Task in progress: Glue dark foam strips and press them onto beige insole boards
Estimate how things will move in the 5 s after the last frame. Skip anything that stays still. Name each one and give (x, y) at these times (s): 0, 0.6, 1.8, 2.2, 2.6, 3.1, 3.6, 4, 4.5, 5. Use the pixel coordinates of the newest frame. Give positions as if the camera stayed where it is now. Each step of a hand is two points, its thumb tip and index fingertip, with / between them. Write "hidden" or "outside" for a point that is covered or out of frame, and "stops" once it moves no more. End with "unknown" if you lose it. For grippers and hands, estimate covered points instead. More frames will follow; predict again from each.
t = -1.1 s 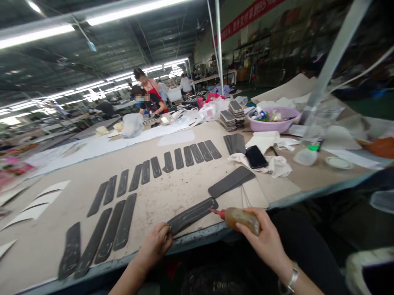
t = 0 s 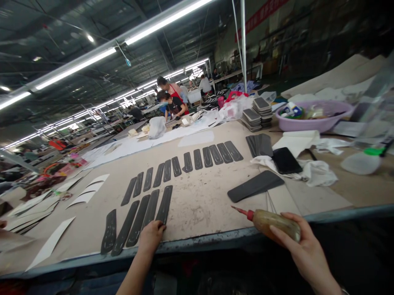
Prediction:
glue squeeze bottle with red nozzle: (274, 225) (276, 223) (175, 184) (184, 172) (235, 163) (302, 186) (288, 189) (271, 198) (221, 223) (222, 224)
long dark foam strip: (255, 186) (255, 186) (255, 186) (255, 186) (255, 186) (255, 186) (251, 184) (217, 201) (219, 213) (219, 213)
left hand: (163, 226)/(162, 227) (174, 224)/(172, 217) (182, 202)/(175, 199) (181, 203)/(175, 199) (180, 201)/(173, 197) (223, 202)/(223, 197) (234, 194)/(235, 197) (202, 216)/(201, 216) (197, 234)/(200, 230) (196, 234)/(199, 231)
right hand: (274, 227)/(282, 216) (277, 225)/(285, 215) (177, 185)/(178, 179) (184, 170)/(191, 167) (240, 160)/(237, 159) (317, 186)/(315, 185) (300, 188)/(302, 186) (277, 198)/(282, 191) (225, 229)/(226, 217) (228, 232)/(224, 221)

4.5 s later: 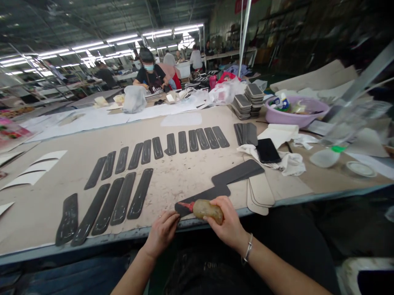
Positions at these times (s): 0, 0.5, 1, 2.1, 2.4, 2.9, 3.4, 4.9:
glue squeeze bottle with red nozzle: (206, 211) (207, 212) (245, 201) (210, 222) (245, 209) (213, 217) (248, 202) (258, 206)
long dark foam strip: (202, 199) (202, 198) (201, 200) (201, 199) (200, 199) (200, 199) (199, 199) (156, 185)
left hand: (177, 220)/(182, 216) (177, 220)/(180, 217) (177, 220)/(180, 216) (177, 220)/(180, 217) (177, 220)/(180, 217) (179, 220)/(180, 217) (179, 217)/(181, 218) (154, 207)/(155, 206)
right hand: (209, 216)/(211, 205) (211, 219)/(209, 208) (246, 206)/(249, 197) (216, 230)/(214, 218) (245, 214)/(248, 205) (218, 225)/(216, 213) (250, 207)/(254, 198) (258, 209)/(265, 198)

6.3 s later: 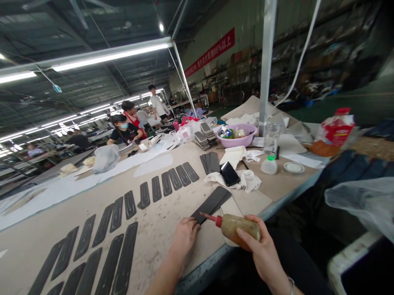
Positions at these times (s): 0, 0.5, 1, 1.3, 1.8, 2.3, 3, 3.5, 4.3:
glue squeeze bottle with red nozzle: (238, 229) (232, 233) (199, 259) (206, 253) (187, 266) (180, 271) (222, 241) (193, 263) (210, 259)
long dark foam strip: (211, 206) (182, 233) (181, 258) (181, 258) (179, 251) (179, 249) stops
left hand: (199, 224)/(200, 224) (166, 262)/(166, 259) (154, 282)/(162, 267) (171, 265)/(174, 264) (162, 278)/(167, 269) (162, 278)/(168, 272) (163, 277)/(166, 274) stops
right hand: (242, 231)/(247, 219) (235, 237)/(241, 223) (202, 265)/(207, 247) (207, 259)/(214, 241) (192, 271)/(191, 257) (188, 278)/(184, 264) (225, 247)/(225, 236) (198, 267)/(197, 254) (215, 264)/(213, 253)

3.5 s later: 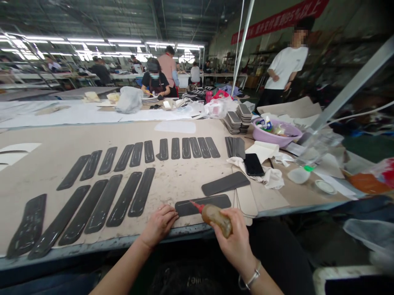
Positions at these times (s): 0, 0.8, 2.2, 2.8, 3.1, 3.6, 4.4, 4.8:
glue squeeze bottle with red nozzle: (215, 218) (228, 222) (252, 216) (257, 216) (259, 217) (256, 219) (261, 216) (262, 214)
long dark foam strip: (203, 204) (203, 204) (203, 205) (191, 203) (155, 194) (161, 186) (156, 185) (156, 185)
left hand: (177, 217)/(179, 216) (177, 217)/(179, 216) (176, 216)/(178, 214) (161, 209)/(162, 207) (136, 218)/(133, 219) (156, 206)/(153, 210) (207, 197)/(206, 193) (210, 192)/(211, 195)
right hand: (219, 223)/(222, 214) (231, 227)/(233, 219) (252, 219)/(257, 212) (260, 217)/(266, 209) (263, 218)/(268, 210) (260, 220)/(265, 210) (268, 216)/(271, 210) (269, 216)/(273, 210)

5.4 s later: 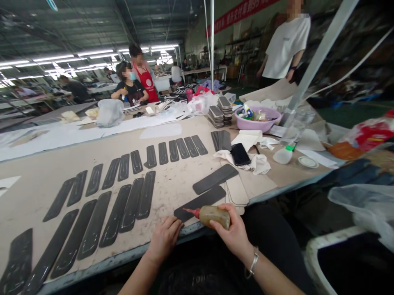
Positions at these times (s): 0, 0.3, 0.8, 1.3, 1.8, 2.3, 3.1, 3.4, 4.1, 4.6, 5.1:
glue squeeze bottle with red nozzle: (212, 216) (201, 221) (228, 211) (233, 211) (204, 225) (234, 213) (237, 207) (234, 210) (249, 205) (251, 209) (257, 206)
long dark foam strip: (199, 202) (202, 203) (200, 204) (201, 204) (201, 202) (200, 203) (200, 203) (199, 203) (201, 204) (200, 204) (191, 203)
left hand: (180, 226)/(183, 224) (180, 227)/(184, 222) (179, 225)/(183, 222) (178, 227)/(182, 223) (177, 227)/(182, 223) (178, 227)/(182, 224) (179, 226)/(183, 223) (180, 226)/(183, 223) (179, 225)/(182, 222) (180, 224)/(182, 222) (164, 214)/(165, 217)
right hand: (215, 220)/(220, 209) (205, 228)/(205, 217) (232, 217)/(234, 209) (234, 215)/(238, 207) (209, 233)/(207, 222) (237, 217)/(238, 209) (239, 211)/(240, 203) (238, 213)/(241, 205) (250, 207)/(254, 200) (252, 213)/(255, 204) (258, 207)/(265, 199)

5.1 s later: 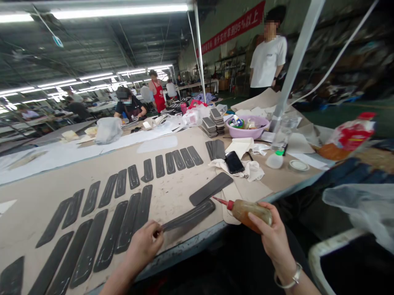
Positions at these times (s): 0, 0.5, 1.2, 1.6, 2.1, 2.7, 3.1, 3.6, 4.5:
glue squeeze bottle with red nozzle: (250, 214) (246, 215) (245, 215) (247, 213) (248, 212) (231, 218) (198, 233) (214, 225) (209, 230)
long dark foam strip: (188, 216) (149, 188) (156, 200) stops
long dark foam strip: (211, 188) (211, 188) (211, 188) (211, 188) (212, 188) (197, 216) stops
left hand: (159, 230)/(161, 233) (128, 193)/(124, 196) (159, 221)/(159, 221) (160, 216)/(160, 215) (199, 202)/(199, 201) (180, 238)/(181, 236) (179, 239)/(183, 235) (179, 239)/(182, 236) (172, 243)/(176, 238)
right hand: (250, 215)/(258, 206) (249, 216)/(255, 206) (249, 216)/(254, 205) (251, 214)/(256, 205) (253, 213)/(258, 205) (233, 221)/(239, 210) (202, 239)/(202, 228) (217, 231)/(217, 222) (213, 235)/(215, 225)

